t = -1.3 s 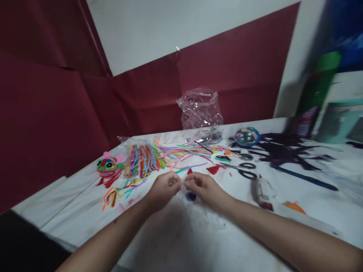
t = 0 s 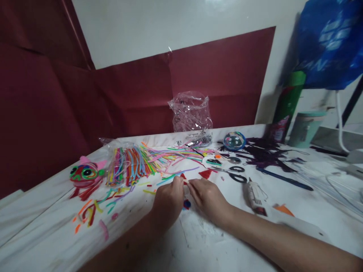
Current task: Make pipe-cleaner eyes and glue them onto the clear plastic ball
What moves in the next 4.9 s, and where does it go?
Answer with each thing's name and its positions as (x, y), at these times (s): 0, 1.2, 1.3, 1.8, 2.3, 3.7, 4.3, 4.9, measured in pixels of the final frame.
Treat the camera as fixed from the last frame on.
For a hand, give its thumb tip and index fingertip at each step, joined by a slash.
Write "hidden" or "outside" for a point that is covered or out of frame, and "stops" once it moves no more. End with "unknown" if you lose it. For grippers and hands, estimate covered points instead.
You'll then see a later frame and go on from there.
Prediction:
short white pipe cleaner: (185, 187) (183, 188) (184, 192) (181, 193) (183, 193) (179, 204) stops
left hand: (181, 185)/(183, 187) (180, 176)/(180, 186) (187, 186)/(184, 189) (186, 183)/(180, 185) (186, 183)/(182, 187) (177, 207)/(180, 203) (179, 205)/(184, 206) (175, 201)/(179, 201)
right hand: (190, 185)/(188, 191) (188, 187)/(192, 199) (188, 190)/(191, 201) (186, 189)/(186, 191) (187, 192)/(188, 201) (191, 201)/(191, 207) stops

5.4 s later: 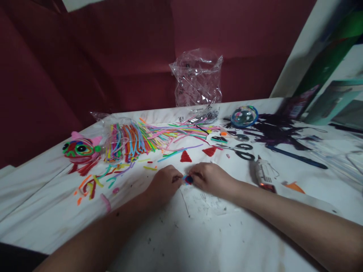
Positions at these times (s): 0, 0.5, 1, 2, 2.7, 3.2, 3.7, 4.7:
white hot glue gun: (264, 175) (264, 175) (264, 175) (264, 175) (294, 176) (216, 173) (209, 175) (207, 174)
left hand: (181, 180)/(184, 182) (183, 182)/(183, 182) (183, 182)/(184, 183) (179, 176)/(180, 181) (177, 178)/(179, 184) (172, 176)/(172, 177) (176, 176)/(179, 181) (177, 177)/(179, 182)
right hand: (195, 176)/(191, 182) (204, 150)/(197, 154) (207, 143)/(202, 147) (288, 196)/(277, 181) (299, 199)/(284, 186) (222, 180)/(221, 196) (214, 182)/(217, 197) (212, 180)/(218, 197)

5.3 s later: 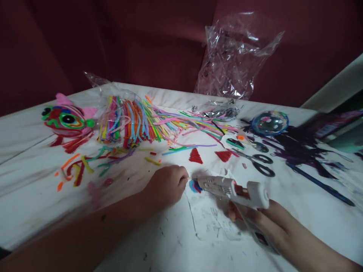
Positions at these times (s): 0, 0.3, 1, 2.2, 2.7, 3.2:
white hot glue gun: (234, 193) (234, 193) (239, 191) (233, 193) (230, 198) (228, 200)
right hand: (241, 203)/(237, 220) (239, 202)/(236, 220) (245, 201)/(240, 220) (241, 202)/(237, 221) (241, 211)/(232, 223) (238, 214)/(228, 223)

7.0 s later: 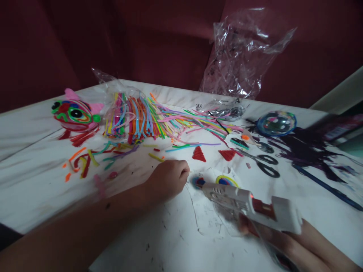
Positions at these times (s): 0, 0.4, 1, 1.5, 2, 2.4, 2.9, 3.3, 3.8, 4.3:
left hand: (184, 173)/(187, 179) (185, 172)/(186, 178) (186, 173)/(189, 174) (191, 184)/(194, 178) (189, 180)/(193, 182) (189, 181)/(195, 183) (191, 184)/(194, 182) (191, 185)/(193, 180) (186, 178)/(190, 179) (190, 180)/(191, 181)

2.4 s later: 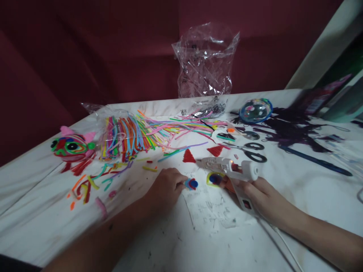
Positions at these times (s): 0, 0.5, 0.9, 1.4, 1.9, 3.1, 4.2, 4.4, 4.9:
white hot glue gun: (233, 171) (233, 171) (232, 171) (232, 171) (232, 171) (245, 166) stops
left hand: (183, 185)/(189, 186) (185, 188)/(188, 185) (185, 188)/(187, 184) (179, 183)/(182, 184) (183, 184)/(184, 185) (170, 169)/(174, 167) (181, 176)/(181, 182) (185, 183)/(184, 183) (189, 182)/(183, 178)
right hand: (230, 181)/(238, 194) (231, 182)/(240, 195) (231, 182)/(243, 197) (231, 182)/(235, 194) (231, 182)/(238, 194) (239, 180)/(242, 189) (240, 179)/(238, 186) unknown

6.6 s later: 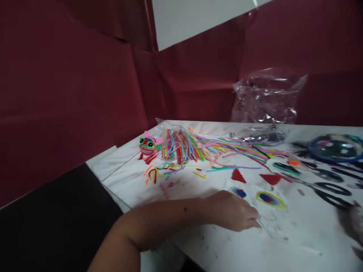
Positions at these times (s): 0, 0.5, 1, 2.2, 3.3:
short yellow pipe cleaner: hidden hidden (168, 164) (237, 182) (234, 186)
left hand: (260, 227)/(248, 223) (164, 173)/(165, 176) (167, 167)/(166, 171) (228, 181)/(228, 188) (231, 189)/(236, 187)

